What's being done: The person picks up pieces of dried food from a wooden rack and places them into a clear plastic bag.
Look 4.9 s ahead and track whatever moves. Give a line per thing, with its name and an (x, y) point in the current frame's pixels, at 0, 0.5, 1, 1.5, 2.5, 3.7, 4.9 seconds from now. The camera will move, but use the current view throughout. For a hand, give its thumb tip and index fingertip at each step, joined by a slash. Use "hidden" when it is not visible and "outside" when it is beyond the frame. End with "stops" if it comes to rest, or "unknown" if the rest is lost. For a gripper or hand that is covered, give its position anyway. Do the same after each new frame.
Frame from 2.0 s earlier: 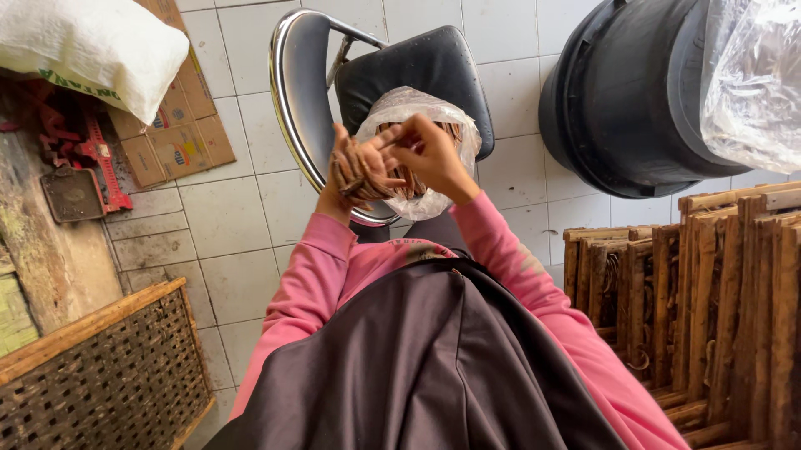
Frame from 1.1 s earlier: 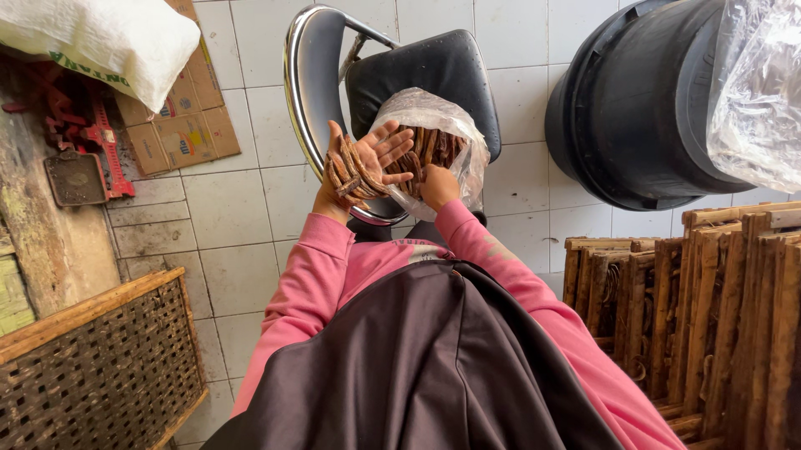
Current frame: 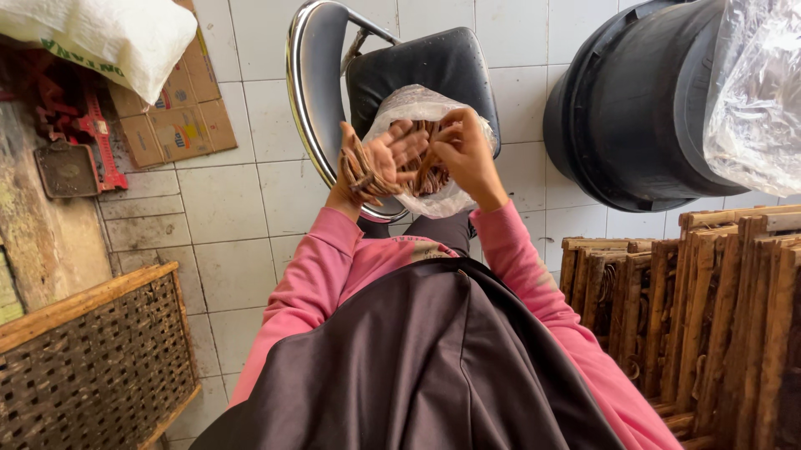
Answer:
bunch of dried banana slices: (363, 171) (373, 173) (382, 173) (383, 170) (379, 155) (404, 171) (397, 141)
left hand: (338, 117)/(411, 124) (352, 115)/(419, 126) (359, 122)/(427, 132) (356, 116)/(425, 126) (358, 84)/(440, 97) (388, 113)/(454, 136) (363, 83)/(436, 98)
right hand: (435, 143)/(443, 125) (435, 162)/(432, 158) (453, 147)/(450, 140) (423, 159)/(426, 148) (493, 141)/(491, 131) (437, 176)/(429, 173) (443, 148)/(446, 141)

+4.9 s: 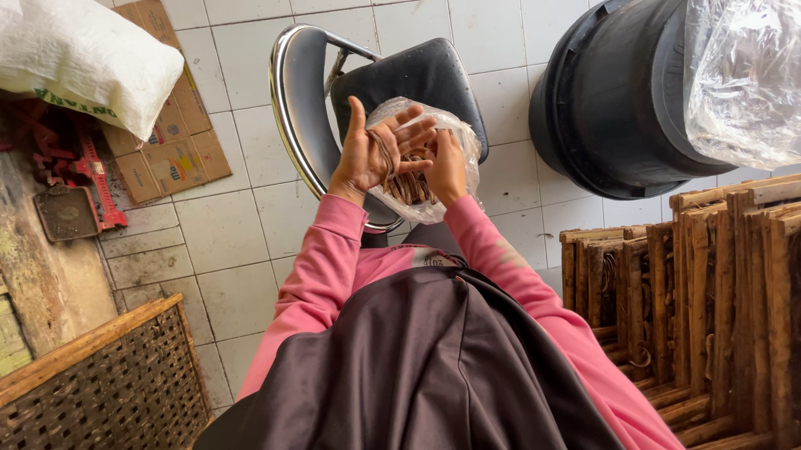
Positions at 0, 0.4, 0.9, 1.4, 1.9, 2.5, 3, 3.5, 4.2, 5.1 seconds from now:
bunch of dried banana slices: (386, 153) (391, 165) (411, 178) hidden hidden hidden hidden hidden hidden hidden
left hand: (347, 100)/(419, 107) (371, 108)/(432, 128) (408, 131)/(421, 154) (430, 181)/(414, 165) (430, 202)/(438, 187) (428, 202)/(434, 190) (435, 208)/(440, 193) (418, 218)/(428, 210) outside outside
right hand: (432, 156)/(434, 148) (436, 188)/(445, 173) (427, 174)/(427, 171) (429, 167)/(433, 158) (432, 161)/(434, 153) (437, 165)/(437, 160) (434, 167)/(435, 152) (415, 165)/(409, 159) outside outside

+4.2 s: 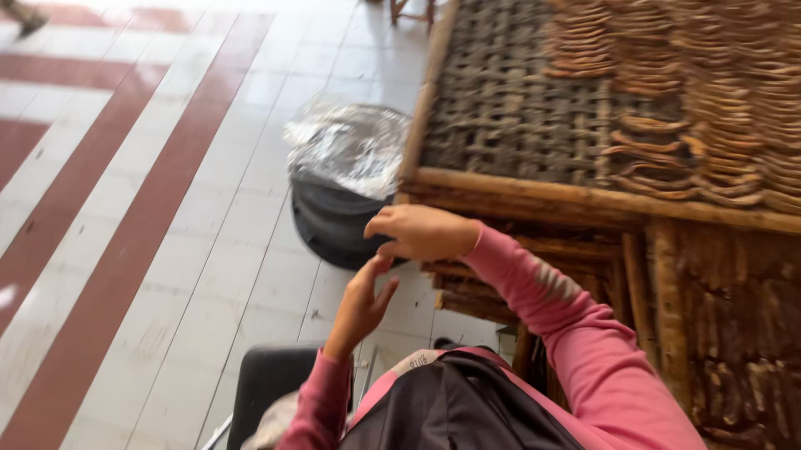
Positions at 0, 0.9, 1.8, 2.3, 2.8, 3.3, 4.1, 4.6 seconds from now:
bunch of dried banana slices: (578, 53) (578, 53) (517, 68) (530, 68) (520, 68) (531, 60) (519, 58) (516, 57)
left hand: (395, 280)/(386, 255) (515, 43)/(518, 35) (523, 43)/(531, 38) (513, 35)/(542, 38) (521, 50)/(524, 40) (509, 31)/(541, 32) (488, 31)/(521, 24) (493, 21)/(524, 21)
right hand: (386, 259)/(374, 249) (533, 72)/(532, 70) (571, 54)/(564, 38) (549, 30)/(567, 10) (569, 67)/(564, 63) (558, 10)/(558, 4) (556, 44)/(556, 44) (523, 2)/(523, 8)

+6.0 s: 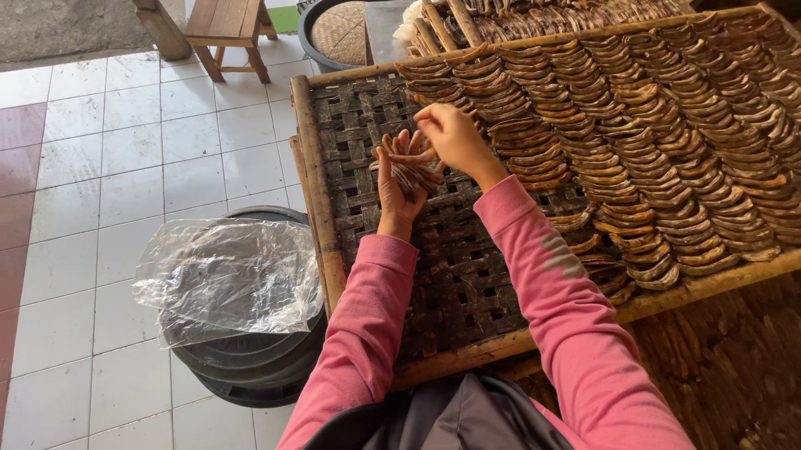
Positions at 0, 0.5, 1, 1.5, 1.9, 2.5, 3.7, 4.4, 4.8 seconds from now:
left hand: (379, 149)/(405, 132) (377, 151)/(394, 134) (376, 148)/(401, 138) (366, 159)/(403, 140) (370, 157)/(412, 141) (392, 146)/(401, 136) stops
right hand: (423, 126)/(420, 122) (453, 156)/(449, 146) (420, 132)/(421, 125) (457, 145)/(450, 139) (449, 156)/(450, 144) (448, 128)/(443, 121) (444, 135)/(448, 114) (415, 117)/(412, 118) (447, 131)/(444, 125)

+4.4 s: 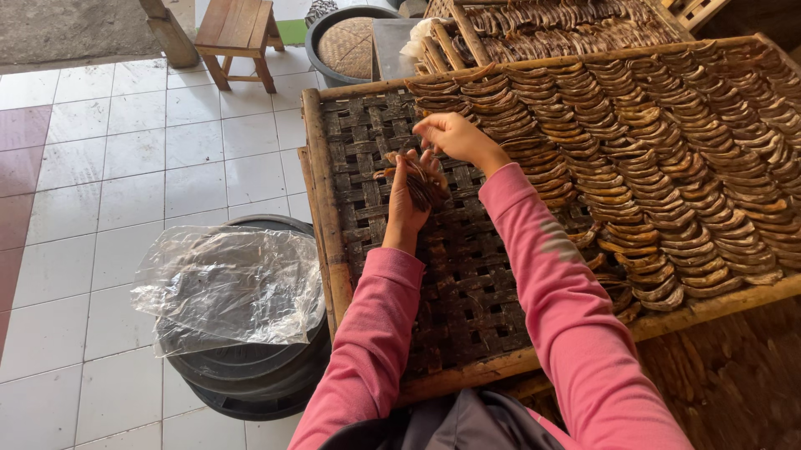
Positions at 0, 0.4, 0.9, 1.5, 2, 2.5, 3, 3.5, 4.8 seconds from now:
bunch of dried banana slices: (421, 183) (419, 182) (414, 189) outside outside outside outside outside outside
left hand: (397, 159)/(414, 150) (400, 158)/(414, 146) (393, 162)/(407, 152) outside outside outside outside outside outside
right hand: (424, 133)/(421, 134) (454, 147)/(452, 141) (442, 147)/(444, 141) outside outside outside outside outside outside

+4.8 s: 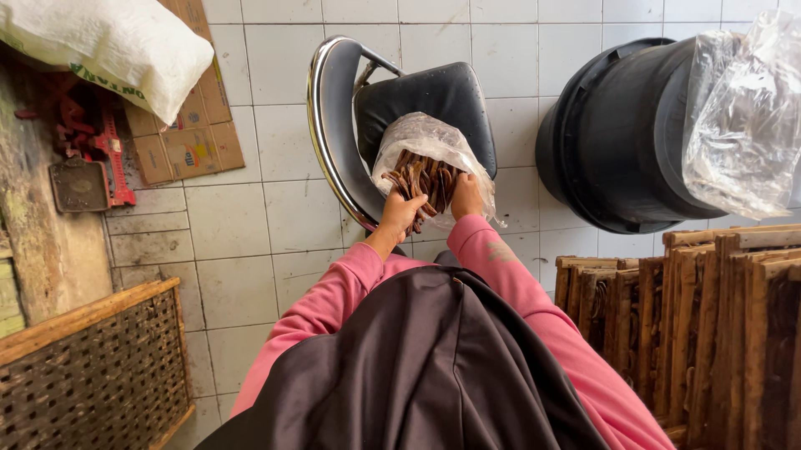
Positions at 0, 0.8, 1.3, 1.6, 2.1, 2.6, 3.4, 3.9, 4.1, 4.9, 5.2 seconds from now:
bunch of dried banana slices: (409, 190) (414, 179) (415, 177) (414, 173) (411, 176) (414, 177) (413, 174) (409, 172) stops
left hand: (425, 195)/(421, 187) (435, 184)/(430, 179) (433, 188)/(428, 174) (436, 189)/(426, 172) (428, 188)/(415, 173) (434, 191)/(423, 177) (434, 192)/(418, 172) (424, 186)/(409, 168) stops
right hand: (459, 186)/(458, 178) (449, 170)/(461, 161) (444, 165)/(446, 162) (430, 177)/(427, 170) (457, 172)/(466, 163) (447, 189)/(457, 176) (434, 179)/(429, 174) (444, 186)/(434, 190) (448, 194)/(446, 195) (436, 182)/(434, 170) (435, 183)/(431, 171)

